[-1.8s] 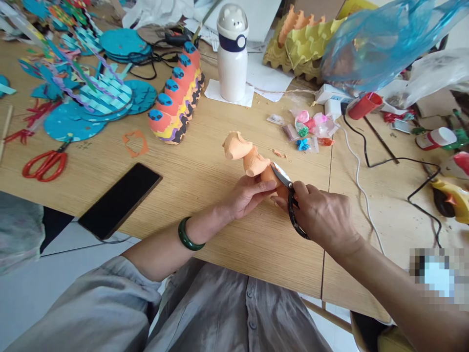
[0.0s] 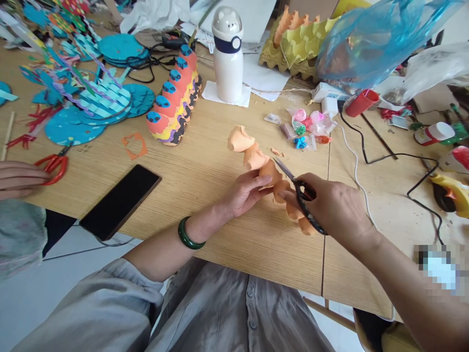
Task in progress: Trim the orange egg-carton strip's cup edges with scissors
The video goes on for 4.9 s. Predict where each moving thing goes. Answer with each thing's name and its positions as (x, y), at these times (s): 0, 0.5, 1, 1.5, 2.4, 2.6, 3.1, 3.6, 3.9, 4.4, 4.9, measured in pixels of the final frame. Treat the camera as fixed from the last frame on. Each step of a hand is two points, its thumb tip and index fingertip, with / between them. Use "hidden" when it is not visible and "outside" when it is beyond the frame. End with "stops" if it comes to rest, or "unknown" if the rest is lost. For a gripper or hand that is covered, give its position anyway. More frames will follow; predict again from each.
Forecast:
orange egg-carton strip: (275, 183) (273, 185) (276, 187) (276, 186) (277, 192) (277, 192) (276, 196) (266, 198) (265, 200) (264, 201) (269, 203)
black-handled scissors: (299, 191) (307, 184) (304, 185) (301, 188) (307, 184) (307, 183) (294, 180) (278, 186) (278, 189) (277, 189) (281, 189)
left hand: (273, 175)/(275, 167) (266, 166)/(276, 166) (273, 171)/(277, 169) (279, 180)/(278, 170) (279, 178)/(278, 174) (278, 176)/(278, 175) (275, 178)/(282, 174) (256, 158)/(269, 166) (258, 160)/(270, 169) (257, 161)/(272, 171) (263, 161)/(279, 173)
right hand: (279, 186)/(297, 188) (288, 182)/(298, 192) (288, 169)/(301, 194) (286, 162)/(300, 199) (286, 163)/(293, 188) (294, 182)/(296, 179) (295, 178)/(291, 169) (284, 184)/(277, 175) (284, 188)/(275, 180) (283, 192)/(275, 184) (288, 190)/(280, 178)

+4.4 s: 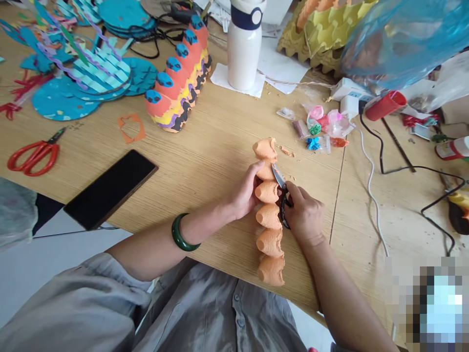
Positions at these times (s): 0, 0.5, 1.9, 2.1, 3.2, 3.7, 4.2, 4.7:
orange egg-carton strip: (268, 204) (275, 208) (276, 212) (274, 212) (274, 211) (271, 210) (272, 213) (266, 208)
black-handled scissors: (283, 192) (288, 193) (289, 193) (293, 190) (287, 196) (295, 191) (297, 188) (305, 192)
left hand: (265, 159)/(281, 173) (273, 160)/(289, 175) (279, 168)/(287, 180) (276, 165)/(287, 175) (270, 166)/(284, 174) (273, 163)/(286, 173) (277, 165)/(286, 179) (268, 160)/(280, 176)
right hand: (289, 196)/(282, 186) (295, 195)/(288, 181) (296, 197)/(286, 187) (295, 191)/(289, 183) (295, 198)/(285, 186) (292, 190)/(289, 185) (298, 187)/(298, 178) (293, 189)/(291, 181)

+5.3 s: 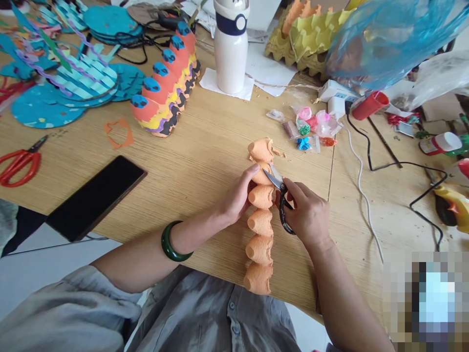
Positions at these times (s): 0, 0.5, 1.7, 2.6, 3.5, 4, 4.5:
orange egg-carton strip: (261, 210) (264, 211) (266, 210) hidden (271, 211) (271, 213) (272, 216)
black-handled scissors: (283, 193) (278, 197) (298, 199) (308, 185) (294, 186) (293, 188) (296, 190)
right hand: (281, 193)/(280, 181) (287, 199)/(278, 189) (299, 177)/(282, 201) (289, 149)/(287, 188) (274, 151)/(277, 187) (276, 157)/(277, 191) (275, 159)/(281, 185)

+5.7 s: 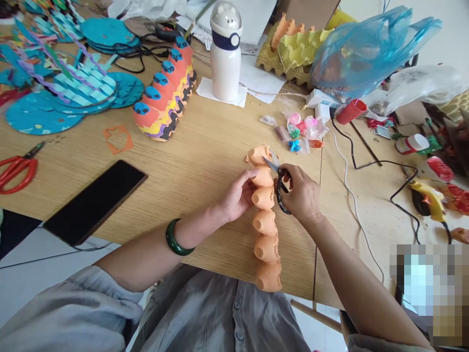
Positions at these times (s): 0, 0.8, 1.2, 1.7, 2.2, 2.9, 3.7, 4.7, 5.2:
orange egg-carton strip: (265, 211) (266, 214) (266, 212) (267, 209) (267, 208) (272, 211) (281, 220) (284, 226) (281, 225)
black-handled scissors: (281, 178) (276, 181) (283, 177) (282, 178) (274, 176) (275, 177) (273, 188) stops
left hand: (258, 169)/(265, 172) (260, 170)/(270, 174) (261, 168)/(265, 175) (261, 167)/(267, 176) (259, 164)/(255, 176) (259, 165)/(260, 176) (248, 157)/(267, 162) (254, 162)/(272, 170) (255, 161)/(270, 172)
right hand: (279, 182)/(278, 170) (279, 186)/(276, 183) (279, 182)/(279, 175) (273, 180)/(279, 177) (256, 176)/(276, 179) (260, 175)/(279, 182) (253, 192)/(278, 187) (254, 190)/(279, 191) (253, 188)/(277, 192)

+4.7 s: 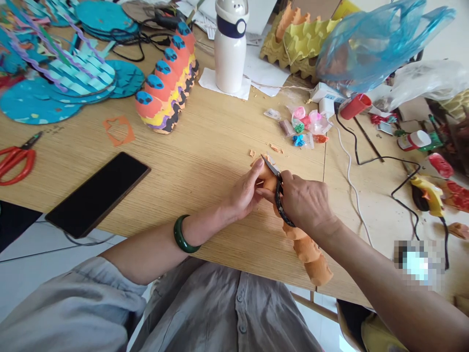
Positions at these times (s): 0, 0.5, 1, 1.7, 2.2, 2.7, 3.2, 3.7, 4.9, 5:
orange egg-carton strip: (289, 219) (287, 218) (292, 217) (295, 220) (297, 220) (297, 220) (284, 213) (283, 205) (286, 209) (287, 209)
black-handled scissors: (278, 183) (276, 183) (278, 180) (281, 182) (281, 181) (282, 182) (305, 182) (279, 178) (273, 176) (274, 175)
left hand: (260, 155)/(278, 164) (262, 155)/(276, 165) (267, 157)/(278, 170) (271, 161)/(277, 178) (275, 165)/(277, 177) (276, 163)/(278, 176) (260, 150)/(273, 158) (254, 145)/(268, 153) (256, 151)/(269, 158) (258, 152)/(271, 160)
right hand: (260, 184)/(284, 185) (258, 182)/(282, 186) (262, 177)/(283, 179) (264, 179)/(287, 184) (262, 181)/(285, 180) (266, 180)/(285, 182) (285, 173)/(292, 181) (275, 178)/(282, 173) (255, 175)/(278, 179) (256, 174)/(277, 176)

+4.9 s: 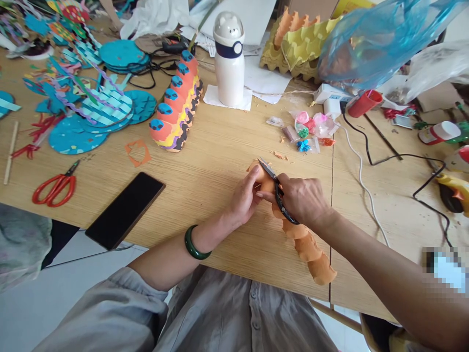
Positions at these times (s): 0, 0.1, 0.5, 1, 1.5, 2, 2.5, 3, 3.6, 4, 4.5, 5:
orange egg-carton strip: (291, 219) (293, 219) (294, 220) (293, 218) (282, 207) (261, 184) (258, 180) (255, 176) (262, 175) (263, 173) (250, 166) (250, 173)
black-handled scissors: (278, 186) (278, 184) (279, 185) (285, 184) (308, 185) (307, 193) (326, 192) (323, 195) (325, 196) (329, 195) (317, 197) (312, 200)
left hand: (259, 163)/(272, 169) (260, 164)/(274, 170) (265, 164)/(275, 171) (263, 163)/(276, 168) (248, 152)/(258, 158) (301, 105)/(296, 124) unknown
right hand: (259, 186)/(283, 187) (259, 186)/(282, 185) (260, 184)/(284, 185) (265, 182)/(284, 187) (295, 162)/(292, 188) (306, 168)/(287, 189) (332, 172)/(315, 185) (313, 186)/(314, 192) (315, 188)/(320, 194) (323, 183)/(320, 192) (317, 185)/(299, 194) (316, 187)/(295, 198)

